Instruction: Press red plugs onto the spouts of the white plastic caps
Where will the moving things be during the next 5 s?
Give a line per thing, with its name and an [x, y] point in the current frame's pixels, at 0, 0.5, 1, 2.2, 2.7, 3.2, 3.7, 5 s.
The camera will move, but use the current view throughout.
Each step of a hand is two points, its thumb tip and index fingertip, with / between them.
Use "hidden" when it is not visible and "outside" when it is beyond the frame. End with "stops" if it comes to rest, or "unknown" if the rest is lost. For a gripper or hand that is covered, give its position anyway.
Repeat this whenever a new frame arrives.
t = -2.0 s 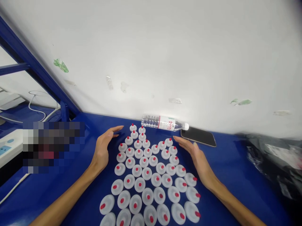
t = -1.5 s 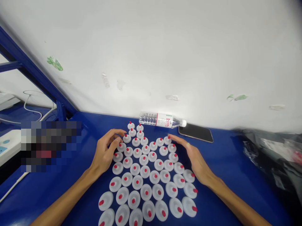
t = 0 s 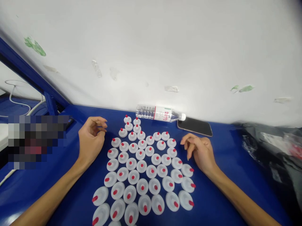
pile of white plastic spout caps with red plugs: [143, 168] [143, 168] [143, 168] [143, 168] [150, 153] [155, 150] [155, 156] [155, 159]
left hand: [104, 133]/[106, 123] [102, 143]/[108, 142] [102, 142]/[108, 142] [110, 209]/[98, 175] [158, 179]/[162, 163] [140, 148]/[143, 135] [139, 143]/[140, 144] [141, 124]/[137, 134]
right hand: [188, 140]/[187, 156] [190, 137]/[189, 153] [190, 137]/[189, 154] [176, 187]/[171, 154] [170, 169]/[169, 169] [175, 167]/[176, 144] [186, 151]/[178, 147] [191, 155]/[184, 144]

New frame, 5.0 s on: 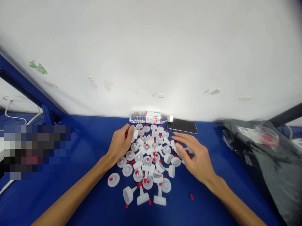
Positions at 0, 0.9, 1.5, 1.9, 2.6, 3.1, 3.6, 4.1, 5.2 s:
pile of white plastic spout caps with red plugs: [149, 158] [152, 154] [157, 152] [158, 156] [155, 156] [154, 157] [154, 157] [154, 158] [155, 155]
left hand: [134, 127]/[130, 136] [143, 175]/[149, 166] [153, 150]/[152, 132] [154, 145]/[155, 142] [151, 126]/[154, 128] [150, 130]/[154, 131] [143, 126]/[146, 128] [148, 122]/[150, 123] [147, 151]/[151, 146]
right hand: [176, 149]/[171, 141] [153, 177]/[149, 156] [165, 155]/[167, 138] [172, 144]/[169, 136] [165, 127]/[159, 127] [161, 130]/[158, 132] [155, 129]/[150, 122] [155, 128]/[150, 125] [162, 158]/[162, 140]

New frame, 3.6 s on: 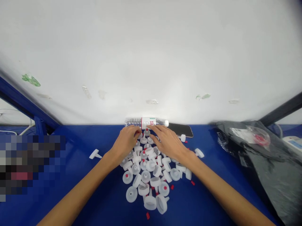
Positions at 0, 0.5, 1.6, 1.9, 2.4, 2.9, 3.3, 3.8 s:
left hand: [138, 133]/[142, 135] [144, 129]/[145, 129] [144, 159]/[148, 153] [145, 157]/[148, 145] [148, 146]/[148, 145] [130, 169]/[131, 157] [128, 171]/[130, 163] [127, 174]/[132, 166]
right hand: [151, 136]/[146, 129] [150, 134]/[146, 132] [159, 166]/[158, 146] [164, 157]/[161, 147] [173, 148]/[167, 143] [163, 173]/[160, 172] [162, 188]/[158, 174] [164, 187]/[165, 186]

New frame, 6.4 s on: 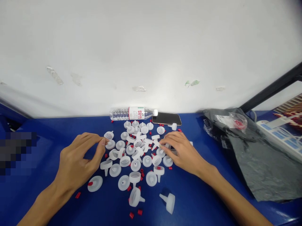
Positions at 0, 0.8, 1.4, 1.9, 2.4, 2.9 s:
left hand: [103, 143]/[108, 144] [98, 139]/[103, 140] [98, 138]/[103, 140] [93, 139]/[99, 143] [86, 138]/[75, 162] [81, 142]/[96, 152]
right hand: [163, 147]/[160, 146] [187, 124]/[182, 129] [165, 158]/[164, 153] [176, 139]/[174, 142] [183, 136]/[184, 150] [191, 140]/[195, 160]

